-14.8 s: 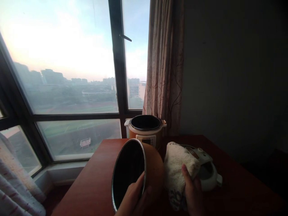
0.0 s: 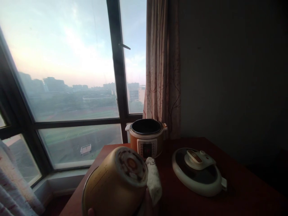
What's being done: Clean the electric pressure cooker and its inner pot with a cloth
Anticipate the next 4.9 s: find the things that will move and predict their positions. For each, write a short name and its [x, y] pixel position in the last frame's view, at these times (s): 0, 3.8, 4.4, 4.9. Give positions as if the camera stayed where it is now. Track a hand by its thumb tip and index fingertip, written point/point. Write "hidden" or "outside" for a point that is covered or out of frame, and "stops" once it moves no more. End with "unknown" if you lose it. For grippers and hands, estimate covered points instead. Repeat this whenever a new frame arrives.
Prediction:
round inner pot with black interior: hidden [146, 184] [148, 183] [146, 173]

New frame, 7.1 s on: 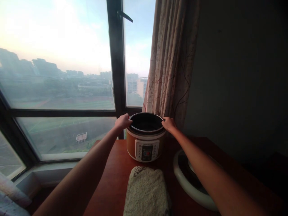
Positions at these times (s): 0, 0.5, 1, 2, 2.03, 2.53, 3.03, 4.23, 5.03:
round inner pot with black interior: [147, 123] [147, 125] [148, 132] [145, 133] [145, 133] [145, 133] [145, 133] hidden hidden
orange and white pressure cooker body: [146, 142] [146, 145] [147, 154] [146, 152] [146, 152] [146, 152] hidden [143, 155] [143, 156]
round white and brown cooker lid: [194, 179] [194, 179] [194, 179] [204, 179] [204, 179] [209, 168] [174, 132] [143, 131] [145, 131]
left hand: [131, 122]/[129, 120] [131, 122]/[129, 121] [128, 127]/[126, 127] [127, 169]/[128, 171] [127, 169]/[128, 172] [124, 165]/[124, 170] unknown
right hand: [164, 122]/[161, 121] [164, 124]/[162, 124] [166, 129]/[163, 127] [192, 158]/[194, 153] [192, 158]/[194, 153] [205, 146]/[204, 144] [171, 113]/[172, 109] [139, 116]/[145, 115] [141, 116]/[143, 114]

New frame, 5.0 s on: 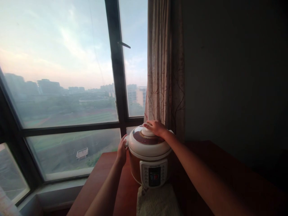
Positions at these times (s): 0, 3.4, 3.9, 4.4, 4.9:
cream patterned cloth: [157, 202] outside outside [149, 215] [147, 194]
orange and white pressure cooker body: [150, 164] [216, 192] stops
round white and brown cooker lid: [149, 139] [200, 143] stops
right hand: [144, 125]/[146, 123] outside/[173, 215] unknown

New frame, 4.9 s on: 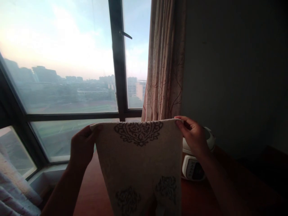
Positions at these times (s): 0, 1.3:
cream patterned cloth: [140, 168] [142, 152]
left hand: [102, 127]/[102, 126] [103, 116]/[102, 109]
right hand: [176, 121]/[174, 118] [179, 107]/[178, 107]

